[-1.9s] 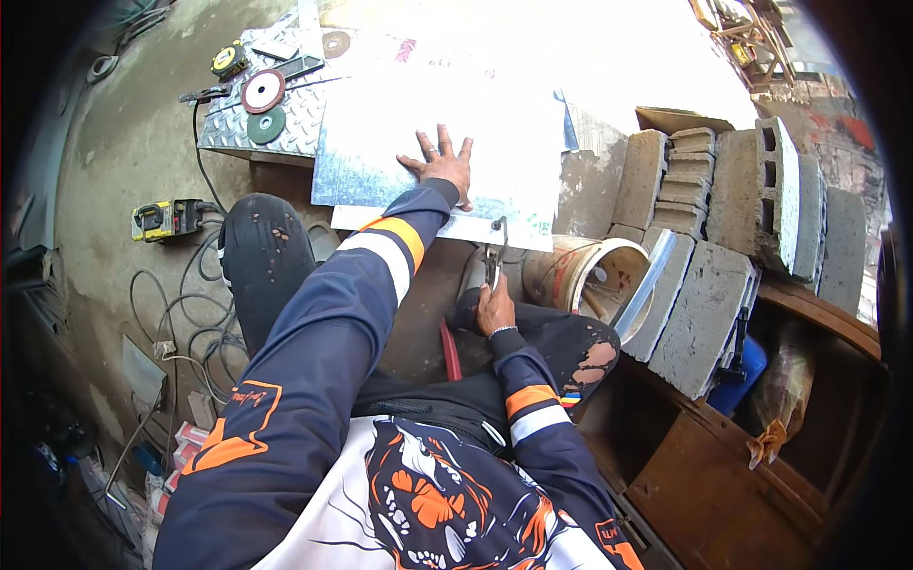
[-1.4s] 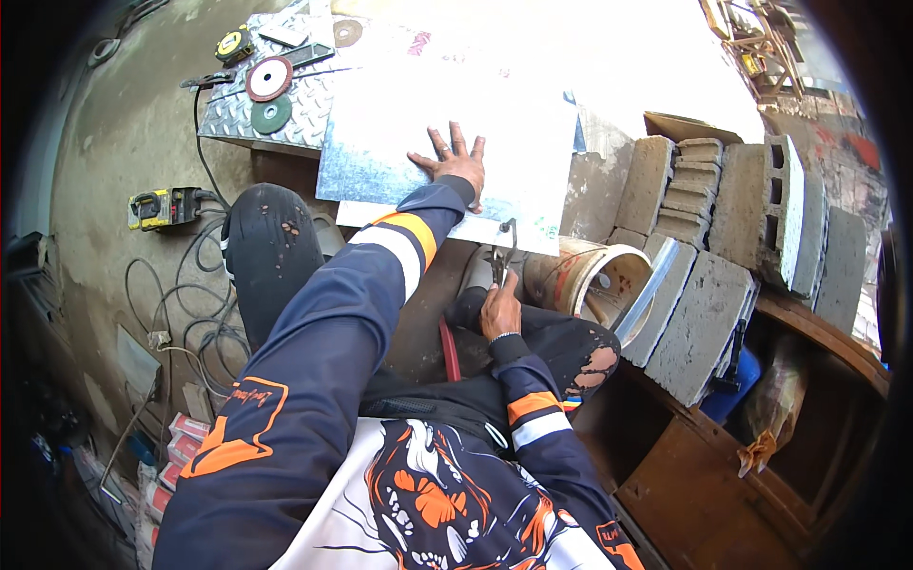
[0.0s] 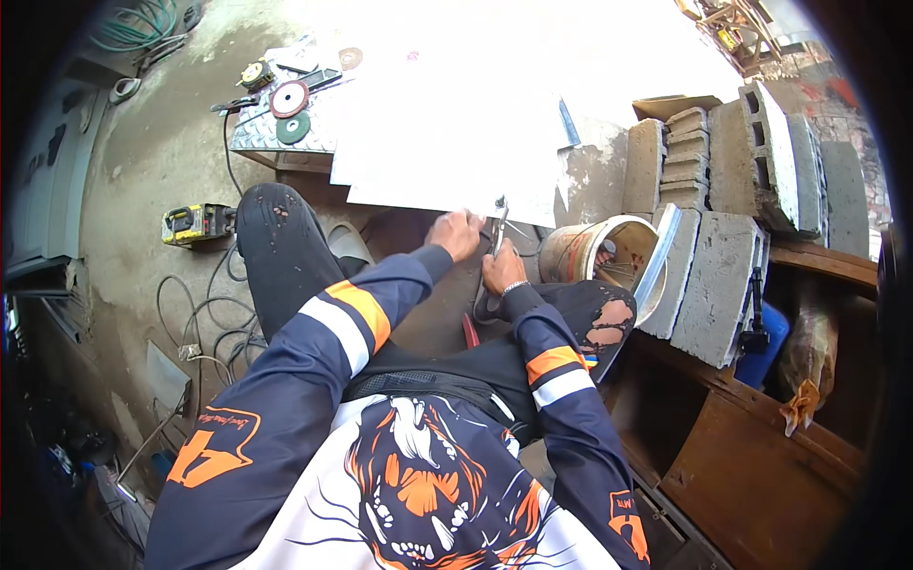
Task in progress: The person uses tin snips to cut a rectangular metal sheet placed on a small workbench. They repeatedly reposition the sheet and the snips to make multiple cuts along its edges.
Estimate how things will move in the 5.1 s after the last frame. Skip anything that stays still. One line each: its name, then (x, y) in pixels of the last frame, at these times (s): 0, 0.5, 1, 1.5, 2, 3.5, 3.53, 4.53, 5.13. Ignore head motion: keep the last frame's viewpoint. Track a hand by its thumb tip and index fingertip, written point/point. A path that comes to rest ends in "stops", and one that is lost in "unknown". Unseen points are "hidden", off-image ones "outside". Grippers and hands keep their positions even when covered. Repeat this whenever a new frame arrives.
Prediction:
locking C-clamp pliers: (498, 232) (491, 228) (498, 230) (507, 238) (505, 235) (507, 234) (507, 234) (512, 237) (520, 242)
left hand: (481, 217)/(471, 226) (483, 271)/(498, 269) (482, 287)/(494, 275) (489, 299)/(494, 282) (478, 292)/(477, 290) (492, 200)/(487, 176) (493, 204)/(482, 190) (493, 288)/(502, 286) (504, 301)/(510, 293)
right hand: (488, 255)/(502, 249) (481, 253)/(499, 248) (494, 249)/(501, 254) (500, 258)/(507, 258) (497, 254)/(506, 261) (500, 255)/(514, 251) (500, 256)/(514, 251) (511, 249)/(521, 249) (513, 258)/(517, 263)

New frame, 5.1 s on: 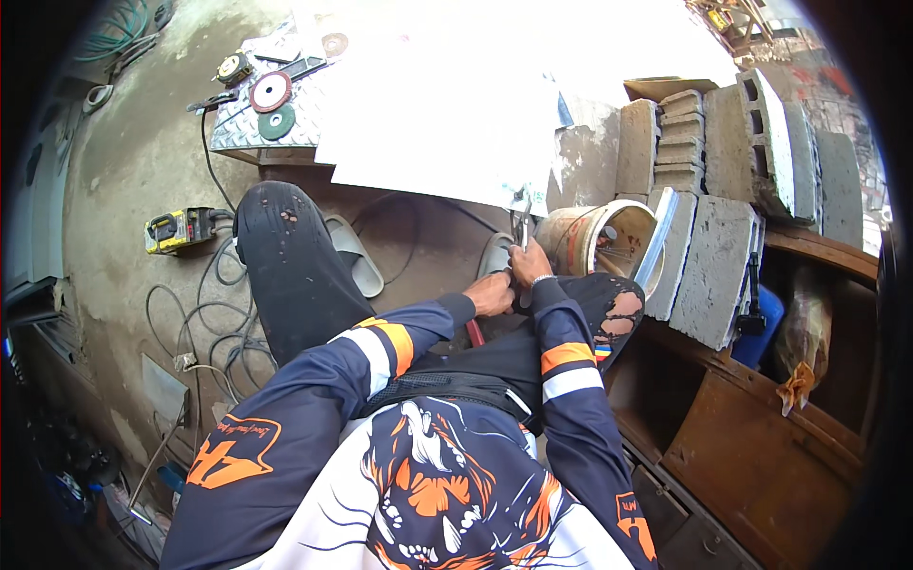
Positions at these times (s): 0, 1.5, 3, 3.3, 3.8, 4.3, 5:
locking C-clamp pliers: (521, 229) (524, 222) (531, 229) (533, 228) (529, 226) (543, 227) (537, 226)
left hand: (508, 291)/(513, 282) (498, 184)/(492, 124) (513, 280)/(518, 278) (523, 288)/(527, 277) (501, 184)/(494, 160) (502, 183)/(494, 124) (497, 177)/(489, 131)
right hand: (514, 246)/(517, 250) (522, 248)/(536, 240) (528, 236)/(533, 241) (530, 241)/(532, 246) (523, 242)/(532, 250) (548, 263)/(555, 264) (528, 247)/(534, 256)

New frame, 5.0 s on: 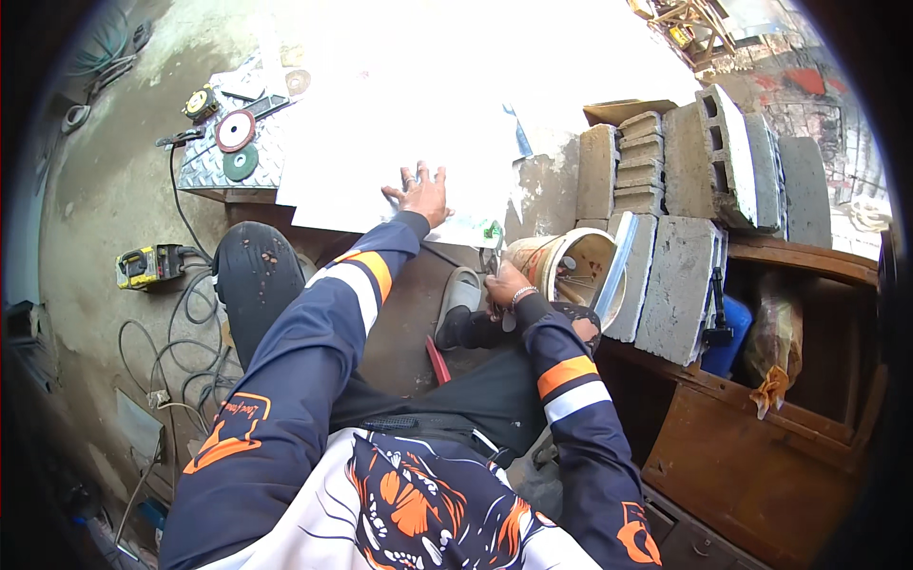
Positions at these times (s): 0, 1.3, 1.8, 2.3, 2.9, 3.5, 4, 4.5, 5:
locking C-clamp pliers: (492, 258) (496, 261) (500, 264) (497, 256) (515, 253) (497, 253) (496, 260) (493, 259) (446, 253)
left hand: (449, 212)/(440, 167) (484, 314)/(495, 299) (497, 320)/(501, 309) (454, 216)/(448, 190) (444, 221)/(441, 163) (446, 213)/(437, 187) (506, 297)/(514, 295) (484, 306)/(490, 306) (436, 266)/(448, 286)
right hand: (485, 279)/(491, 287) (502, 270)/(509, 270) (494, 283)/(502, 282) (492, 271)/(506, 281) (514, 272)/(527, 286) (499, 275)/(510, 271) (498, 270)/(507, 271) (500, 265)/(509, 267) (446, 265)/(456, 257)

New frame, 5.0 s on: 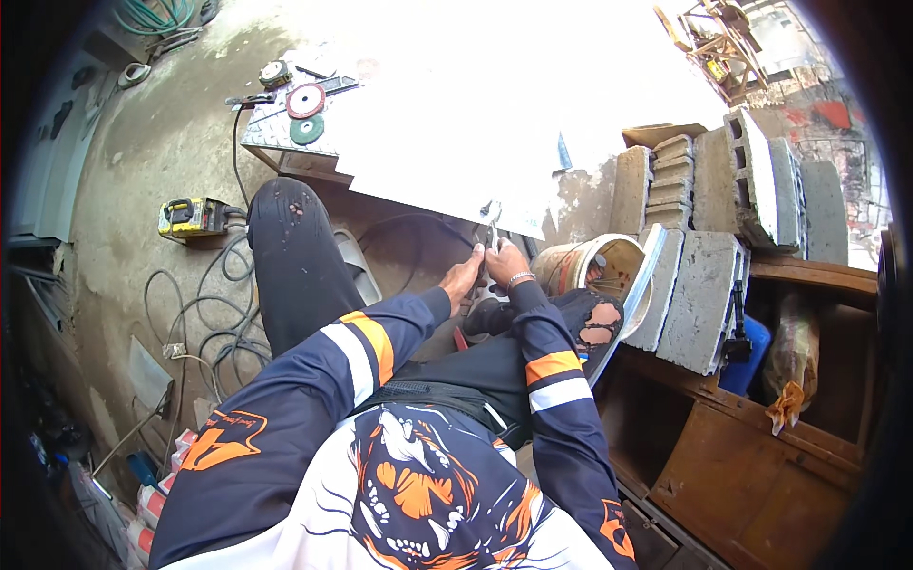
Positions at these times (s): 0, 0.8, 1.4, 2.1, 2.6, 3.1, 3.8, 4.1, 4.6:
locking C-clamp pliers: (489, 238) (493, 237) (525, 243) (519, 236) (507, 231) (508, 232) (501, 233) (490, 230) (490, 232)
left hand: (480, 246)/(488, 270) (449, 188)/(441, 155) (478, 209)/(469, 153) (469, 199)/(457, 164) (516, 266)/(524, 268) (512, 283)/(521, 282) (495, 277)/(499, 282) (486, 255)/(486, 285) (482, 268)/(479, 270)
right hand: (489, 249)/(497, 245) (488, 256)/(501, 260) (525, 273)/(538, 269) (522, 255)/(529, 258) (509, 247)/(520, 247) (511, 249)/(519, 248) (505, 243)/(513, 240) (491, 244)/(499, 246) (490, 245)/(493, 247)

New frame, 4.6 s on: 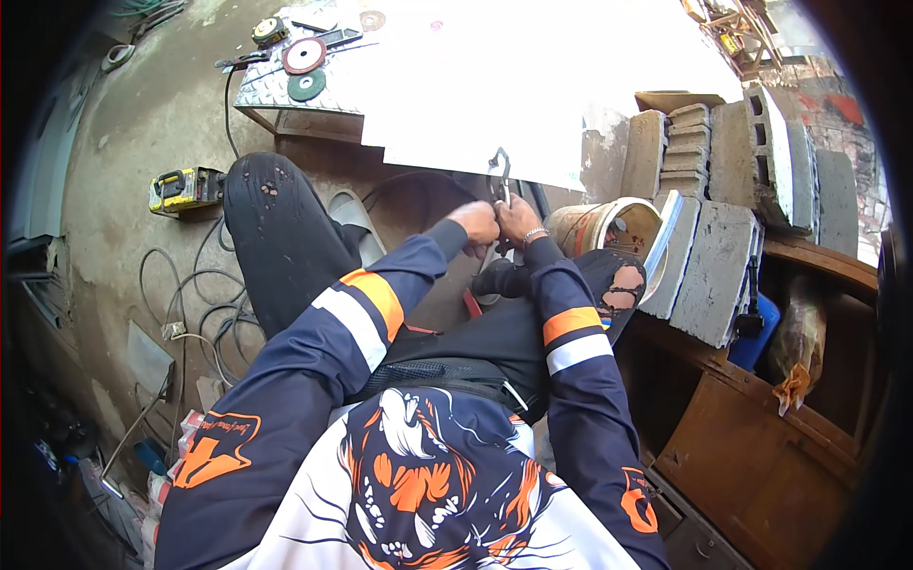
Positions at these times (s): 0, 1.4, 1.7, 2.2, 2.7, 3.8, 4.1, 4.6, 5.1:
locking C-clamp pliers: (499, 187) (527, 180) (529, 177) (525, 180) (522, 182) (521, 184) (513, 186) (492, 188) (501, 190)
rectangular metal sheet: (476, 93) (471, 111) (471, 109) (478, 94) stops
left hand: (494, 225)/(489, 227) (487, 158)/(481, 107) (489, 154)/(480, 105) (517, 189)/(518, 199) (545, 221)/(556, 220) (530, 244)/(531, 231) (512, 238)/(514, 235) (510, 251)/(507, 244) (459, 158)/(457, 142)
right hand: (500, 201)/(503, 202) (552, 226)/(556, 218) (547, 216)/(553, 214) (534, 205)/(540, 207) (525, 200)/(541, 203) (528, 200)/(541, 203) (519, 203)/(532, 199) (499, 225)/(503, 223) (503, 222)/(514, 217)

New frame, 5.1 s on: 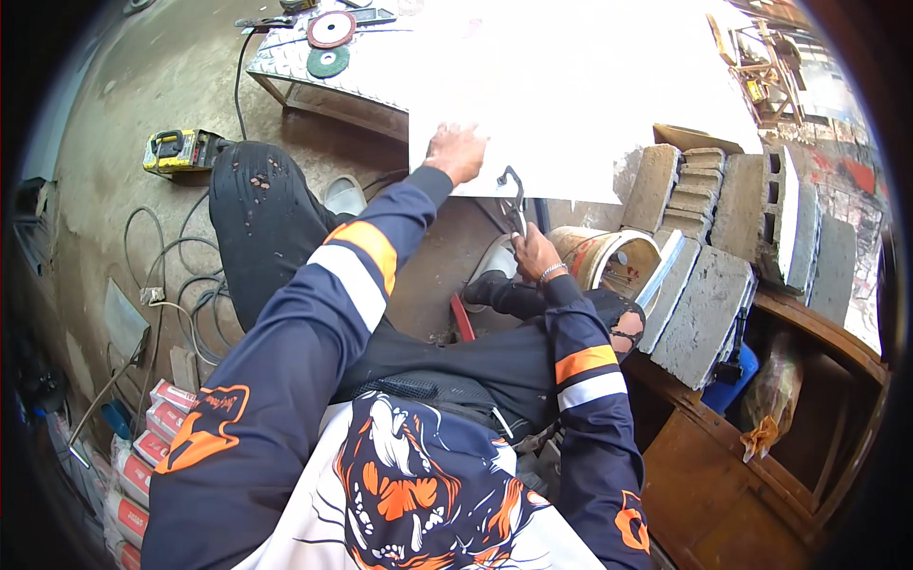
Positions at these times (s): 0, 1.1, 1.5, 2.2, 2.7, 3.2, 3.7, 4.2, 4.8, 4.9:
locking C-clamp pliers: (514, 209) (524, 206) (518, 207) (520, 209) (518, 209) (487, 204) (488, 207) (518, 220) stops
left hand: (482, 171)/(483, 154) (488, 166)/(507, 125) (504, 185)/(492, 182) (539, 258)/(549, 257) (520, 270)/(527, 263) (503, 256)/(503, 263) (495, 275)/(488, 267) (478, 175)/(480, 140) (485, 178)/(493, 128) (485, 167)/(493, 128)
right hand: (510, 242)/(521, 238) (531, 238)/(542, 234) (531, 233)/(541, 235) (524, 233)/(536, 234) (523, 226)/(535, 226) (491, 231)/(496, 231) (482, 239)/(489, 238) (522, 253)/(524, 243) (535, 251)/(542, 241) (539, 260)/(546, 255)

